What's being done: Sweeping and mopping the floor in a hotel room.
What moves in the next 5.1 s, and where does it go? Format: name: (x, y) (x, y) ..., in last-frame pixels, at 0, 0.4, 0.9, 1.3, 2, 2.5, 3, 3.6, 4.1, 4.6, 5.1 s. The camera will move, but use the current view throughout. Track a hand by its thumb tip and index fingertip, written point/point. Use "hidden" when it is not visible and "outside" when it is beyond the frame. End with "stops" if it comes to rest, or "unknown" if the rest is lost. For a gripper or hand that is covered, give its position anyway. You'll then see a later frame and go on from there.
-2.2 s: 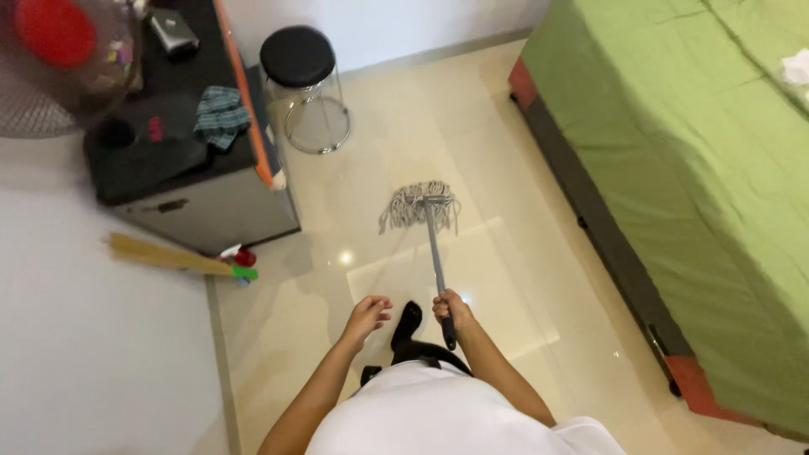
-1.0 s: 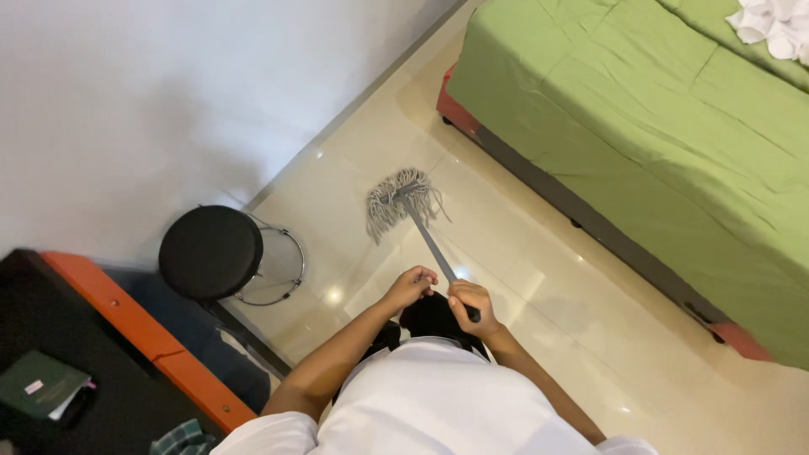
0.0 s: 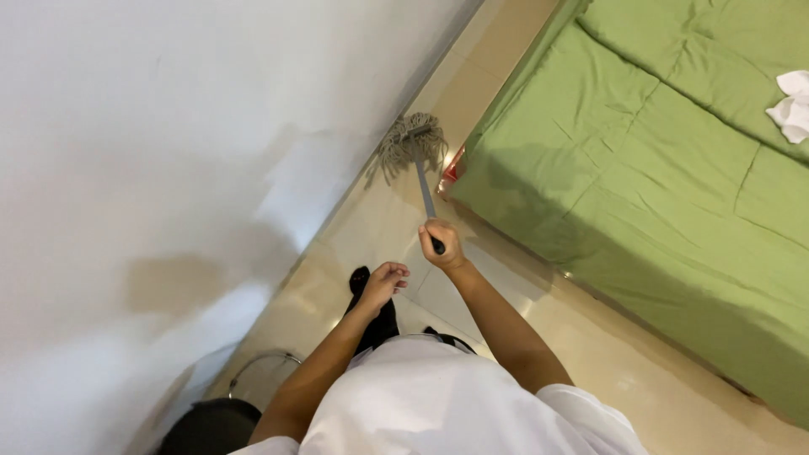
grey string mop: (421, 171) (394, 131) (438, 42) outside outside outside outside outside outside outside outside
left hand: (399, 272)/(405, 271) (394, 199)/(399, 201) (403, 133)/(408, 136) (408, 84)/(412, 89) (469, 53)/(472, 56) outside outside outside outside outside outside
right hand: (420, 228)/(428, 239) (388, 187)/(389, 199) (406, 117)/(408, 120) outside/(479, 10) outside outside outside outside outside outside outside

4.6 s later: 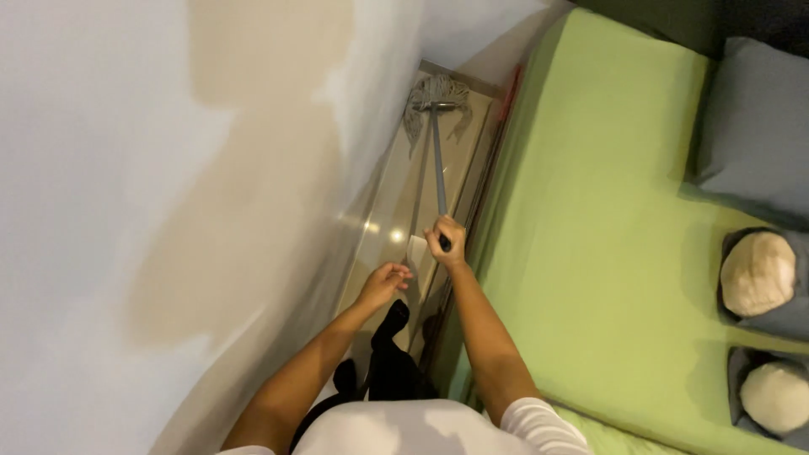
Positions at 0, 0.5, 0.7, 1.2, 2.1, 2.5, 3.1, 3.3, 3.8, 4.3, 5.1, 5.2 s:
grey string mop: (437, 149) (440, 210) (431, 233) (420, 174) (397, 217) (409, 192) (440, 162) (432, 195) (374, 428) (391, 357) outside outside
left hand: (402, 276)/(408, 273) (395, 286)/(400, 284) (398, 275)/(405, 274) (410, 271)/(414, 270) (395, 271)/(399, 270) (404, 266)/(410, 267) (442, 310)/(455, 291) (449, 315)/(452, 311) outside outside outside outside
right hand: (427, 229)/(439, 237) (467, 288)/(478, 303) (493, 333)/(497, 346) (433, 263)/(440, 270) (406, 321)/(414, 333) (400, 284)/(405, 291) (430, 234)/(434, 237) (432, 260)/(436, 271) outside outside outside outside

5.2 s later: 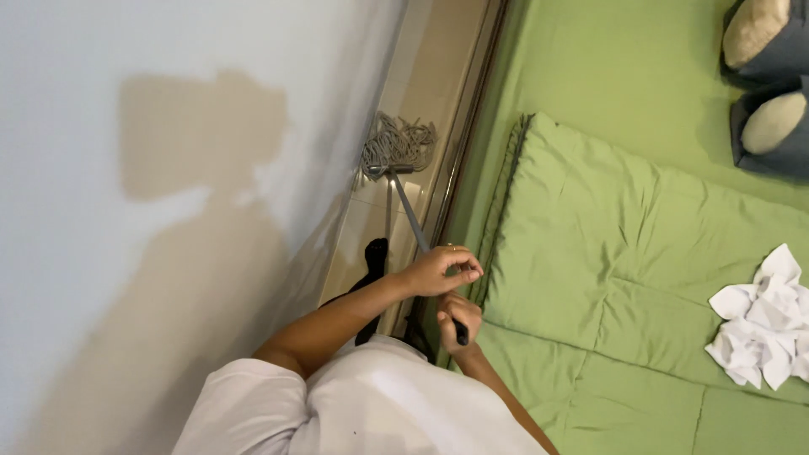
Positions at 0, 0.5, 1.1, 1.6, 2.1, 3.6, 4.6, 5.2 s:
grey string mop: (406, 202) (397, 214) (372, 289) (371, 261) (350, 311) outside outside (333, 414)
left hand: (474, 276)/(476, 271) (425, 347)/(428, 337) (430, 452)/(452, 433) (407, 439)/(425, 408) outside/(388, 416) outside outside outside/(326, 447)
right hand: (439, 309)/(444, 317) (409, 299)/(416, 297) (406, 350)/(405, 339) (392, 372)/(391, 361) (355, 425)/(361, 419) outside outside outside

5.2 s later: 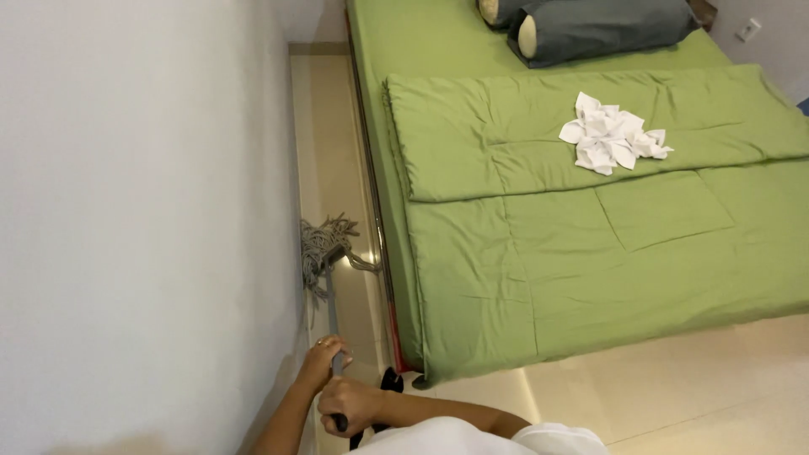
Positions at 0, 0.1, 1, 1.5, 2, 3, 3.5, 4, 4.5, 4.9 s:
grey string mop: (332, 293) (332, 285) (340, 209) (324, 162) (357, 297) outside outside outside outside outside
left hand: (351, 359)/(344, 351) (348, 354)/(347, 340) (350, 285)/(346, 259) (358, 267)/(349, 240) (423, 303)/(417, 302) outside (514, 410)/(515, 420) (493, 454)/outside outside outside
right hand: (328, 418)/(340, 415) (330, 403)/(340, 402) (365, 287)/(377, 288) (350, 212)/(360, 212) (432, 297)/(450, 299) outside outside outside outside outside

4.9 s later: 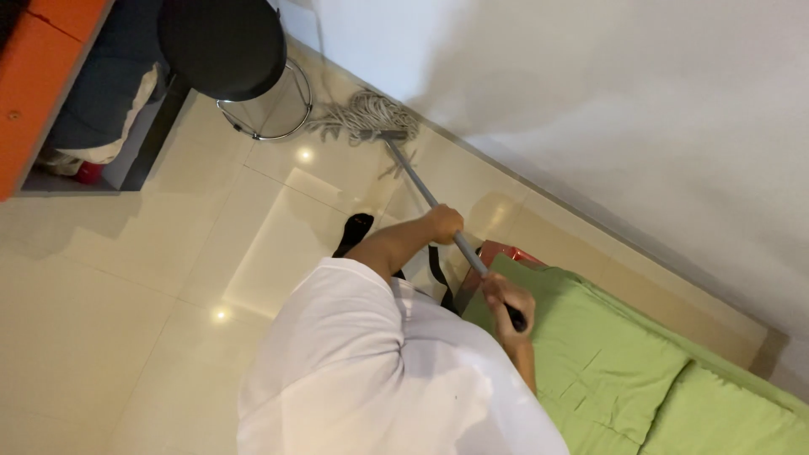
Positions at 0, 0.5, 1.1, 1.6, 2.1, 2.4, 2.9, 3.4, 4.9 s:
grey string mop: (412, 174) (456, 224) (374, 227) (482, 294) (410, 297) (253, 314) (136, 365) (286, 298) (95, 365)
left hand: (450, 238)/(448, 237) (472, 273)/(473, 270) (404, 262)/(403, 264) (470, 349)/(472, 348) (429, 333)/(427, 330) (321, 324)/(320, 323) (255, 349)/(254, 351) (363, 324)/(359, 324) (217, 335)/(217, 338)
right hand: (489, 299)/(494, 307) (489, 330)/(503, 337) (448, 354)/(460, 357) (510, 453)/outside outside outside outside outside outside

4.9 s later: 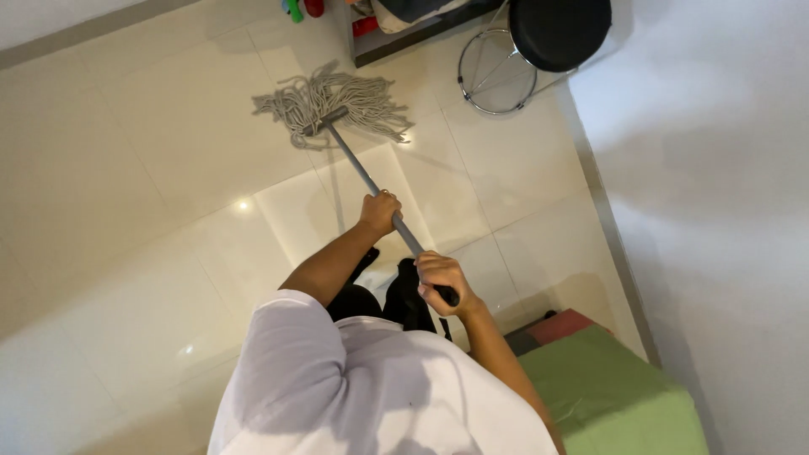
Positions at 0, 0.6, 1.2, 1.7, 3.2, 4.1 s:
grey string mop: (358, 166) (455, 252) (406, 276) (349, 343) (393, 450) outside
left hand: (397, 215)/(395, 217) (450, 322)/(451, 320) (397, 313)/(396, 309) (340, 366)/(344, 363) (325, 428)/(325, 421) outside
right hand: (425, 288)/(439, 288) (435, 401)/(435, 415) (364, 427)/(376, 435) outside outside outside

